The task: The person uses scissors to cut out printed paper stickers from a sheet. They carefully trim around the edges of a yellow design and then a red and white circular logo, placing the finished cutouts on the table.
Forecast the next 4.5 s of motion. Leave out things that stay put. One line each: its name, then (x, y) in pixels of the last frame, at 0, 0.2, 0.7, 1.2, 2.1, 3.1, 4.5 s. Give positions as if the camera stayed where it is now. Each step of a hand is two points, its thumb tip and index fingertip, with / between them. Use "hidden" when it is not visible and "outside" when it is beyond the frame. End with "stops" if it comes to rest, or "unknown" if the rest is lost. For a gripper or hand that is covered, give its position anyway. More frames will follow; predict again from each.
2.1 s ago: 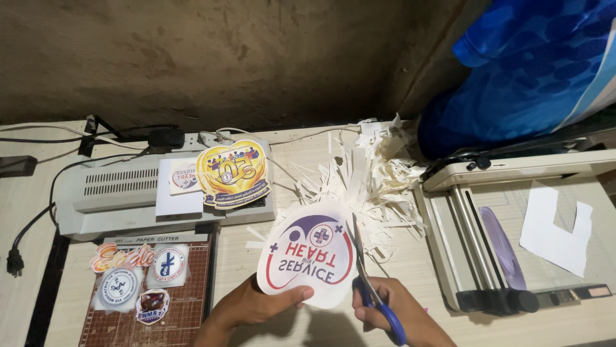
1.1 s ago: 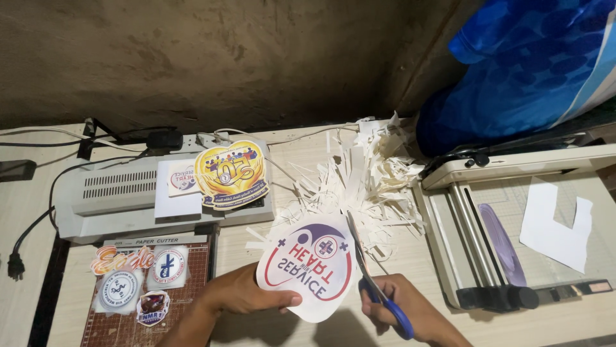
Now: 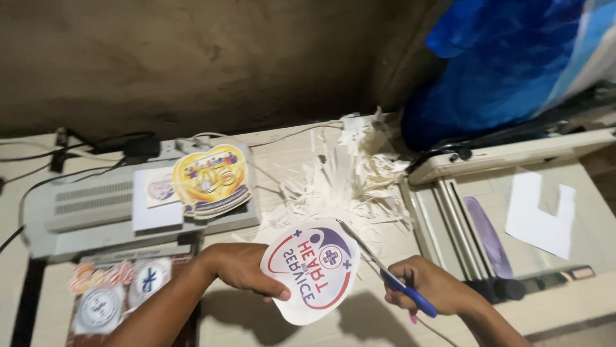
blue-handled scissors: (384, 272) (408, 261) (406, 238) (350, 241) (345, 273) (335, 283) (333, 286)
Service Heart logo sticker: (310, 269) (329, 253) (339, 235) (301, 252) (210, 190) stops
left hand: (287, 298)/(287, 295) (307, 274)/(313, 269) (324, 257)/(330, 251) (282, 258)/(286, 253) (251, 264)/(244, 252) (299, 306)/(295, 286) (300, 310)/(296, 292)
right hand: (390, 301)/(396, 301) (408, 284)/(420, 287) (398, 257)/(402, 261) (333, 257)/(336, 256) (337, 291)/(349, 284) (343, 302)/(343, 283) (345, 306)/(342, 289)

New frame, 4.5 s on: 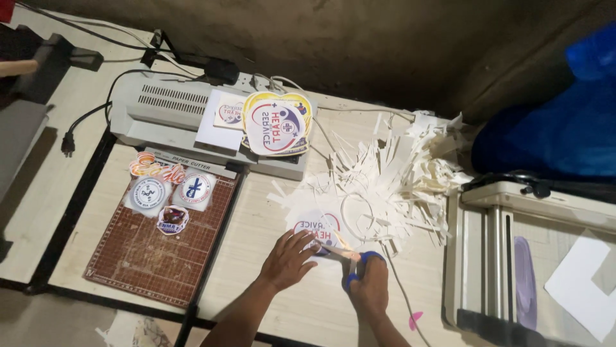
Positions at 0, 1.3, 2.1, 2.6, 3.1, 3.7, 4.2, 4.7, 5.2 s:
blue-handled scissors: (354, 256) (363, 251) (364, 253) (356, 247) (359, 246) (330, 237) (355, 237) (359, 246) (362, 238)
left hand: (315, 264)/(317, 247) (302, 262)/(309, 249) (300, 262)/(306, 257) (305, 261)/(316, 241) (311, 251)/(317, 242) (307, 252)/(312, 243) (308, 237)/(305, 239) (303, 248)/(307, 243) (303, 244)/(311, 245)
right hand: (358, 278)/(361, 263) (351, 263)/(367, 251) (346, 264)/(356, 261) (341, 258)/(353, 256) (345, 256)/(357, 252) (341, 253)/(340, 244) (341, 244)/(348, 240) (342, 246)/(339, 248) (338, 246)/(339, 239)

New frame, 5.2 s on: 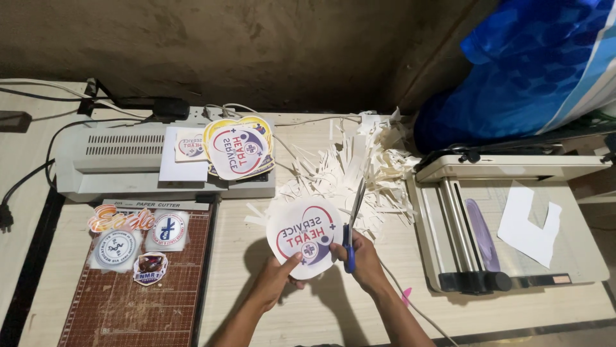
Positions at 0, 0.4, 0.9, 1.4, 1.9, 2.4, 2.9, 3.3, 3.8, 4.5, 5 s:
blue-handled scissors: (349, 231) (330, 258) (325, 258) (327, 259) (330, 257) (333, 257) (337, 253) (342, 253) (340, 254) (330, 253) (334, 253)
Service Heart logo sticker: (304, 236) (284, 211) (286, 213) (280, 211) (289, 220) (290, 221) (296, 225) (294, 226) (294, 204) (297, 215) (296, 212)
left hand: (297, 252)/(304, 252) (285, 232)/(294, 232) (289, 234)/(300, 233) (284, 231)/(294, 232) (287, 238)/(294, 243) (285, 237)/(292, 245) (288, 243)/(290, 250) (284, 241)/(285, 245) (266, 253)/(281, 220) (303, 235)/(308, 236) (300, 237)/(305, 239)
right hand: (331, 244)/(330, 239) (317, 276)/(317, 273) (313, 276)/(316, 280) (317, 276)/(322, 284) (316, 274)/(322, 280) (322, 273)/(328, 281) (325, 270)/(331, 275) (333, 270)/(342, 279) (330, 271)/(336, 278) (317, 271)/(320, 279) (323, 270)/(328, 277)

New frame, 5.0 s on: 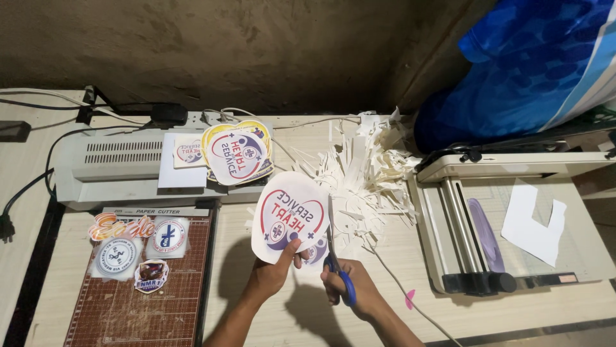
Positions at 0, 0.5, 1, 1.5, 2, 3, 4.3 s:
blue-handled scissors: (332, 256) (343, 262) (339, 256) (347, 259) (327, 265) (335, 259) (353, 259)
left hand: (297, 241)/(303, 243) (289, 241)/(295, 245) (294, 250)/(298, 251) (288, 251)/(290, 250) (291, 229)/(295, 223) (286, 235)/(290, 231) (277, 242)/(280, 234)
right hand: (321, 273)/(327, 280) (333, 280)/(342, 287) (330, 276)/(336, 281) (338, 277)/(349, 285) (313, 280)/(321, 288) (324, 275)/(331, 284) (347, 278)/(359, 285)

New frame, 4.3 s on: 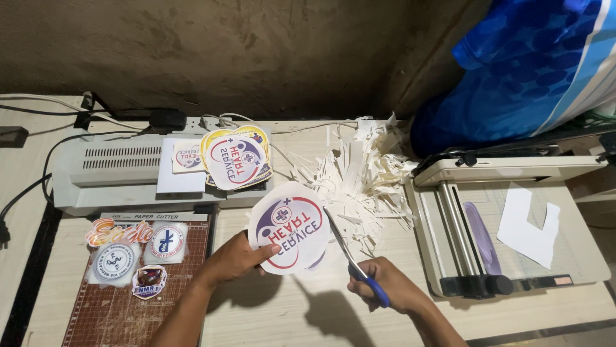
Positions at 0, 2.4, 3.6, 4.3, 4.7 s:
blue-handled scissors: (352, 264) (303, 261) (339, 274) (341, 270) (349, 274)
Service Heart logo sticker: (290, 227) hidden (290, 226) (294, 239) (287, 243)
right hand: (346, 283)/(357, 289) (302, 276)/(300, 279) (328, 292)/(337, 301) (333, 297)/(337, 298) (345, 299)/(355, 303)

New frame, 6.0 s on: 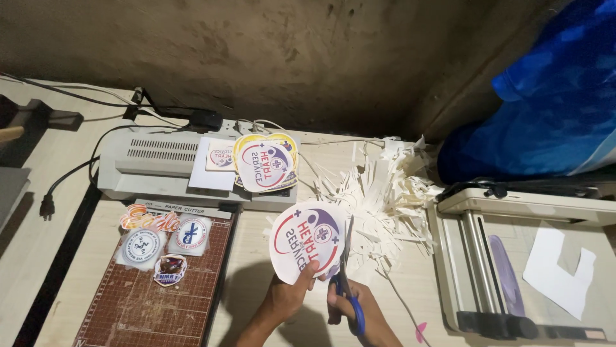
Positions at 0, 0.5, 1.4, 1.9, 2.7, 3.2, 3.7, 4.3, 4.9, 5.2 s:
blue-handled scissors: (343, 279) (348, 281) (351, 278) (358, 281) (362, 274) (348, 276) (349, 272) (357, 271) stops
Service Heart logo sticker: (308, 242) (306, 238) (308, 244) (302, 242) (316, 278) (271, 220) (259, 173) stops
left hand: (317, 263)/(321, 263) (312, 260)/(317, 260) (307, 269)/(310, 269) (298, 267)/(300, 263) (309, 298)/(311, 298) (259, 230)/(259, 224) (262, 223)/(245, 212) (305, 295)/(310, 281) (309, 296)/(309, 288) (318, 298)/(317, 278)
right hand: (329, 295)/(329, 298) (336, 298)/(342, 307) (338, 299)/(344, 305) (352, 302)/(365, 308) (353, 276)/(347, 279) (336, 289)/(337, 288) (338, 288)/(345, 287) (343, 284)/(347, 287) stops

